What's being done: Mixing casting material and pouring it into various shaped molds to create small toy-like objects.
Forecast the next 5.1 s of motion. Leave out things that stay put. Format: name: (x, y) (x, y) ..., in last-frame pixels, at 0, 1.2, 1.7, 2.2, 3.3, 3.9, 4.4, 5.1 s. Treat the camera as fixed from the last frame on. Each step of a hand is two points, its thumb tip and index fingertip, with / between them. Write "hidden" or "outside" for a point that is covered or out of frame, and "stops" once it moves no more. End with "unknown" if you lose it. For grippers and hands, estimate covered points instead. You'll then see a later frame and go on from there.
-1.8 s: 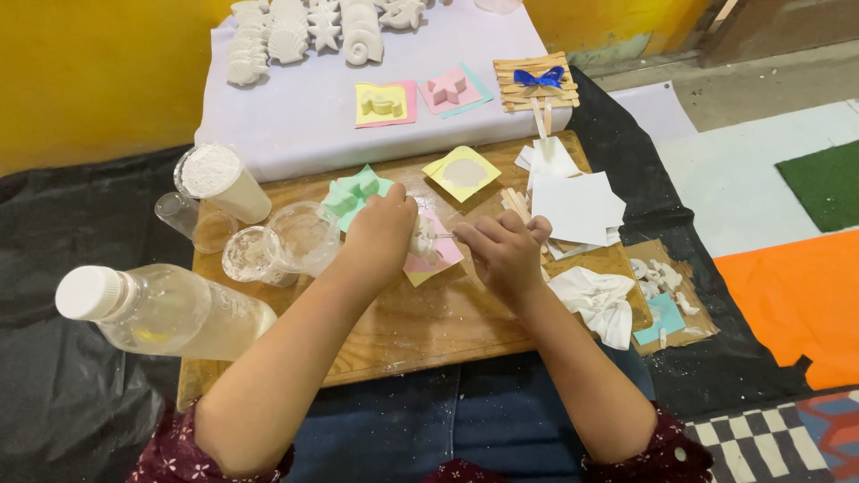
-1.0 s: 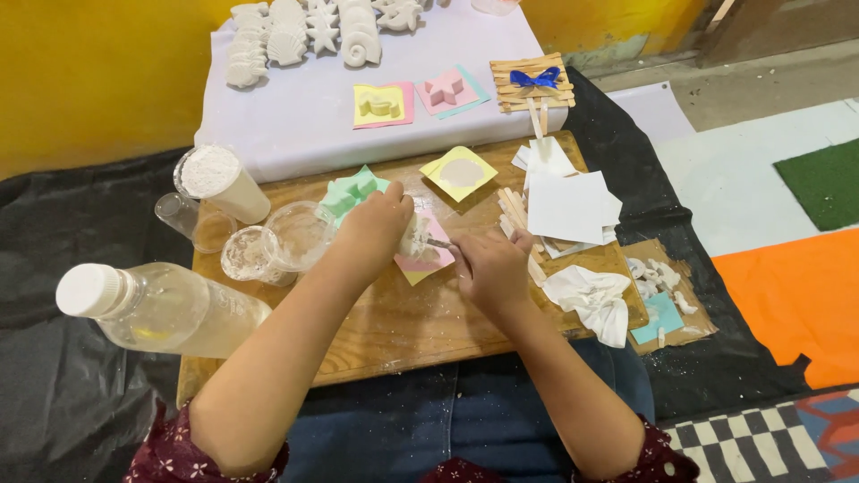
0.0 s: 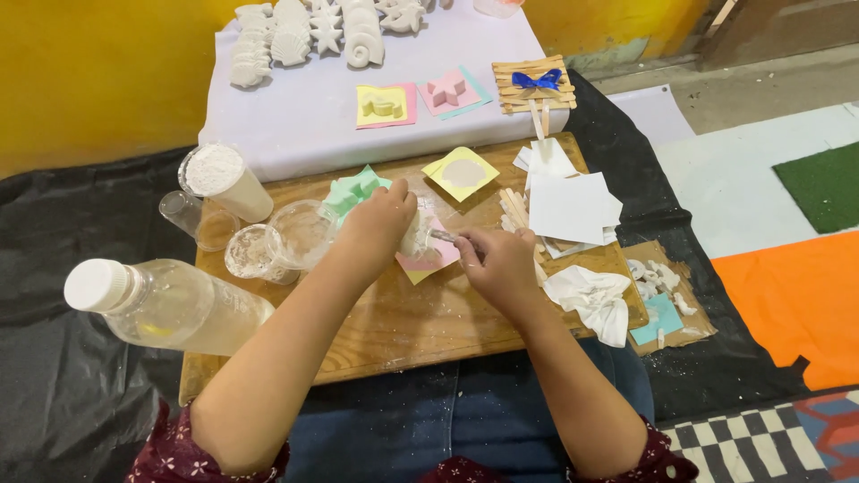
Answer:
small plastic cup of plaster mix: (415, 235) (406, 233) (412, 236) (421, 233) (409, 233) (400, 229) (397, 220) (397, 217)
plaster-coated metal fork: (444, 237) (433, 238) (441, 242) (439, 239) (434, 241) (441, 238) (450, 232) (419, 225)
left hand: (369, 244)/(398, 211) (363, 246)/(387, 216) (368, 254)/(396, 215) (373, 242)/(400, 216) (361, 245)/(396, 213) (357, 236)/(388, 207) (356, 227)/(388, 202) (363, 222)/(390, 200)
right hand: (454, 241)/(452, 240) (446, 241)/(443, 239) (455, 244)/(457, 252) (436, 241)/(434, 243) (441, 243)/(440, 243) (464, 242)/(462, 241) (480, 241)/(477, 242) (452, 221)/(427, 218)

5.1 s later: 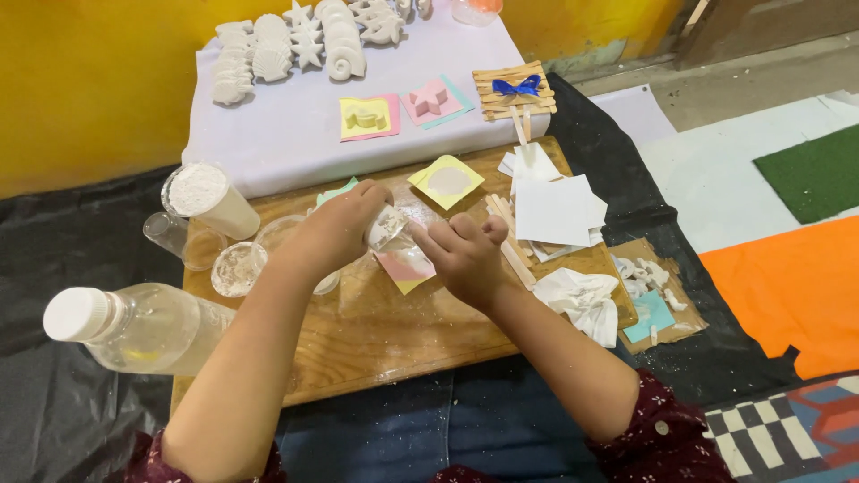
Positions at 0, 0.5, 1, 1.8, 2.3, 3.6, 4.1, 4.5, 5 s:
small plastic cup of plaster mix: (385, 228) (393, 232) (399, 240) (368, 253) (348, 334) (313, 334) (324, 331) (336, 331) (380, 327)
plaster-coated metal fork: (407, 236) (405, 246) (419, 246) (431, 231) (368, 317) (323, 308) (339, 304) (353, 304) (401, 311)
pink mold with yellow corner: (407, 262) (407, 262) (407, 262) (407, 262) (407, 262) (398, 267) (423, 280) (433, 283) (442, 272)
left hand: (351, 235)/(377, 212) (352, 235)/(380, 218) (354, 253)/(383, 224) (357, 274)/(341, 235) (371, 334)/(324, 315) (342, 329)/(307, 310) (351, 330)/(317, 310) (361, 332)/(332, 307) (404, 330)/(370, 296)
right hand: (439, 230)/(415, 229) (440, 247)/(411, 247) (458, 247)/(428, 245) (458, 241)/(455, 239) (399, 309)/(396, 308) (428, 266)/(426, 251) (452, 270)/(441, 259) (461, 265)/(449, 259) (434, 282)/(432, 229)

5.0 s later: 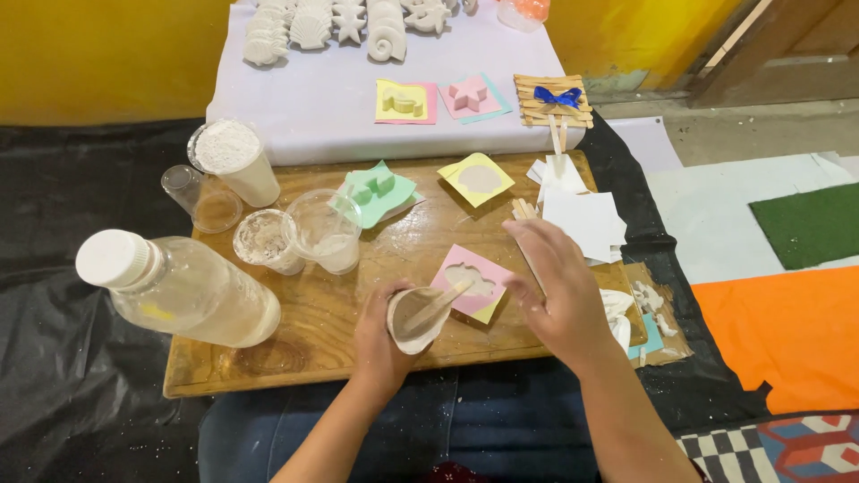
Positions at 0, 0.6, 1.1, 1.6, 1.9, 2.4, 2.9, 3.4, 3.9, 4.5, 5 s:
small plastic cup of plaster mix: (415, 318) (437, 312) (448, 299) (444, 293) (449, 293) (451, 292) (456, 295) (455, 286) (455, 275) (454, 270) (456, 279)
plaster-coated metal fork: (439, 305) (457, 295) (478, 286) (487, 291) (485, 287) (468, 291) (478, 304) (480, 287) (494, 269) (503, 270) (504, 296)
left hand: (439, 324)/(409, 285) (458, 309)/(434, 276) (456, 293)/(437, 261) (455, 276)/(440, 252) (455, 271)/(446, 251) (461, 272)/(451, 252) (454, 273)/(458, 255) (446, 271)/(456, 247) (441, 260)/(461, 235) (423, 259)/(453, 234) (417, 279)/(451, 239)
right hand: (506, 280)/(503, 226) (466, 297)/(478, 300) (493, 285)/(501, 292) (488, 299)/(494, 301) (496, 300)/(499, 293) (481, 301)/(476, 297) (491, 318)/(487, 314) (486, 296)/(489, 287) (514, 280)/(502, 272) (530, 280)/(514, 273) (508, 322)/(509, 316)

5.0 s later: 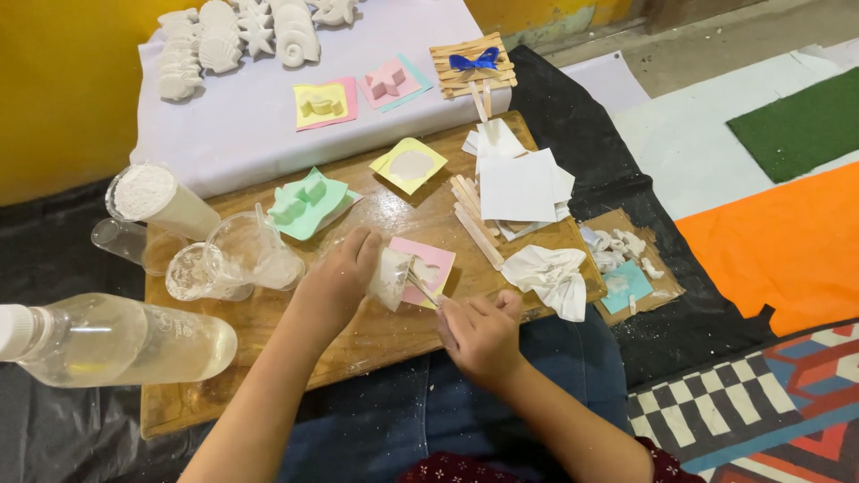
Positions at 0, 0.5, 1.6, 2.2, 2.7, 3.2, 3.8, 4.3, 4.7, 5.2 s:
small plastic cup of plaster mix: (389, 278) (385, 274) (337, 323) (296, 336) (273, 328) (285, 323) (272, 333) stops
plaster-coated metal fork: (424, 288) (427, 284) (424, 281) (302, 309) (265, 297) (290, 291) (268, 308) stops
pink mold with yellow corner: (423, 272) (423, 272) (423, 272) (423, 272) (410, 270) (406, 274) (402, 277) (399, 278) (390, 270) (374, 220)
left hand: (354, 285)/(375, 240) (338, 281)/(363, 246) (366, 322)/(324, 292) (334, 335)/(293, 312) (303, 322)/(255, 312) (310, 322)/(262, 309) (361, 373)/(321, 351) (380, 299)/(382, 290) (368, 282)/(366, 273) (353, 239)/(334, 212)
right hand: (438, 313)/(441, 306) (442, 308)/(443, 308) (458, 294)/(449, 292) (419, 260)/(416, 233) (440, 265)/(441, 246) (437, 269)/(433, 248) (434, 255)/(433, 247) (425, 262)/(420, 269) (413, 264)/(408, 266) (403, 220)/(403, 216)

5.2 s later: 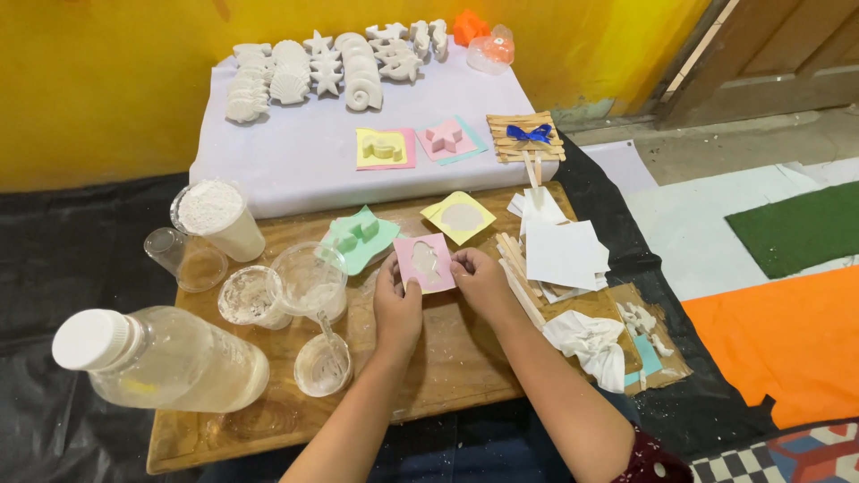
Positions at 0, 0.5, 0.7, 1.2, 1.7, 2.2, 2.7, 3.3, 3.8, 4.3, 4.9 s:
pink mold with yellow corner: (425, 263) (427, 262) (429, 259) (432, 252) (435, 234) (420, 222) stops
yellow shell mold: (459, 217) (460, 216) (470, 218) (487, 214) (487, 214) (487, 214) (487, 214) (487, 214) (487, 214) (487, 214) (395, 143)
white square card: (561, 254) (561, 254) (561, 254) (561, 254) (561, 254) (561, 254) (561, 254) (573, 247) (487, 210) (489, 213) (411, 144)
left hand: (413, 280)/(394, 250) (413, 291)/(390, 253) (414, 289)/(393, 250) (421, 283)/(393, 246) (438, 263)/(402, 236) (433, 259)/(389, 234) (429, 270)/(389, 242) (421, 338)/(416, 312) (416, 337)/(419, 321) (413, 337)/(417, 321) (413, 344)/(417, 331)
right hand: (452, 266)/(449, 262) (478, 230)/(473, 235) (494, 229)/(489, 232) (473, 264)/(468, 262) (466, 243)/(463, 236) (447, 238)/(445, 228) (514, 289)/(505, 274) (613, 250)/(589, 230) (504, 239)/(487, 221) (496, 234)/(479, 212) (420, 130)/(413, 130)

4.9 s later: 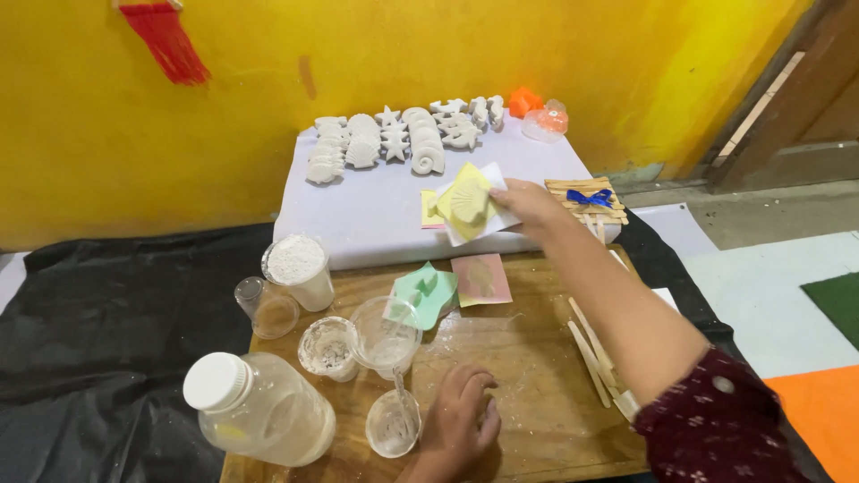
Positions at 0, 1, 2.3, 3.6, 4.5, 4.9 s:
yellow shell mold: (466, 203) (368, 217) stops
white square card: (481, 204) (376, 220) stops
yellow seahorse mold: (431, 208) (442, 208) (442, 217) (448, 327) (473, 352) (472, 350)
pink square card: (434, 227) (441, 224) (439, 233) (499, 361) (649, 315) (629, 322)
left hand: (488, 402)/(493, 389) (483, 404)/(489, 393) (481, 405)/(483, 388) (448, 364)/(478, 343) (447, 359)/(473, 342) (447, 356)/(481, 349)
right hand: (490, 191)/(482, 190) (467, 225)/(466, 218) (486, 245)/(468, 241) (520, 350)/(505, 341) (643, 337)/(635, 318) (640, 340)/(632, 318)

